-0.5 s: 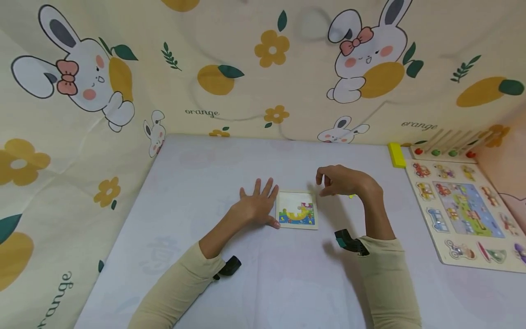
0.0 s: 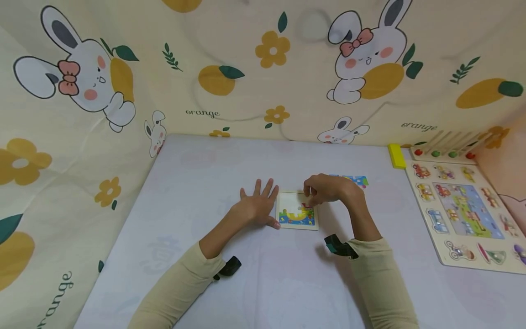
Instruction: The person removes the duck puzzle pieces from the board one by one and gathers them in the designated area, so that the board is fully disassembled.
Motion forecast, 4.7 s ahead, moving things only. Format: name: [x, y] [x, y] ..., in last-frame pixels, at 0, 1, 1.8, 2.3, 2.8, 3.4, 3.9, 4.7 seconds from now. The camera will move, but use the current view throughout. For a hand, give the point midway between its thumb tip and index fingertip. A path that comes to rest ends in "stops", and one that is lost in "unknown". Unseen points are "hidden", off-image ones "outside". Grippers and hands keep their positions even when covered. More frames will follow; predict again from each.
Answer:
pink and yellow edge puzzle piece: [307, 208] [307, 208] [305, 207] [304, 203] [329, 188] [365, 190] stops
right hand: [311, 203] [310, 207] [307, 202] [307, 198] [330, 184] [367, 188] stops

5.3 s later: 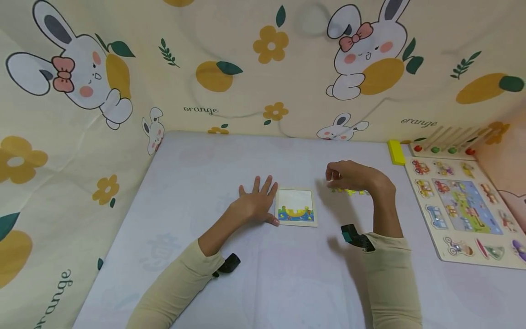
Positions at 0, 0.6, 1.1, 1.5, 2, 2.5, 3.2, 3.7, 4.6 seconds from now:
blue and green corner puzzle piece: [284, 215] [284, 215] [284, 215] [284, 215] [283, 215] [283, 213] [285, 208] [320, 186] [340, 202]
right hand: [331, 186] [297, 206] [293, 211] [293, 209] [288, 210] [292, 214] [295, 203] [322, 181] [345, 205]

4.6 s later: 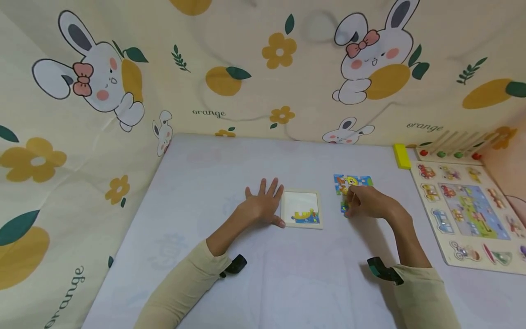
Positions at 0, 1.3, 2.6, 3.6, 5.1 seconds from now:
yellow and blue edge puzzle piece: [301, 218] [301, 218] [300, 217] [298, 214] [358, 204]
right hand: [351, 208] [348, 200] [308, 218] [309, 216] [365, 201]

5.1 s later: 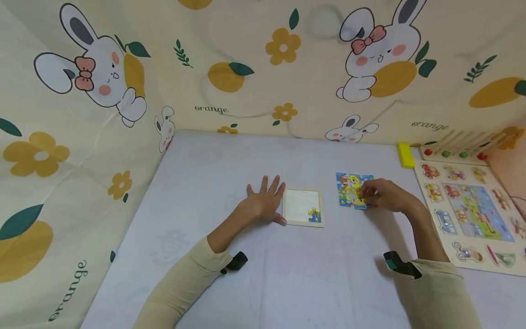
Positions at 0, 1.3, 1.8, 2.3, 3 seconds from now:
right hand: [368, 200] [365, 202] [327, 213] [321, 214] unknown

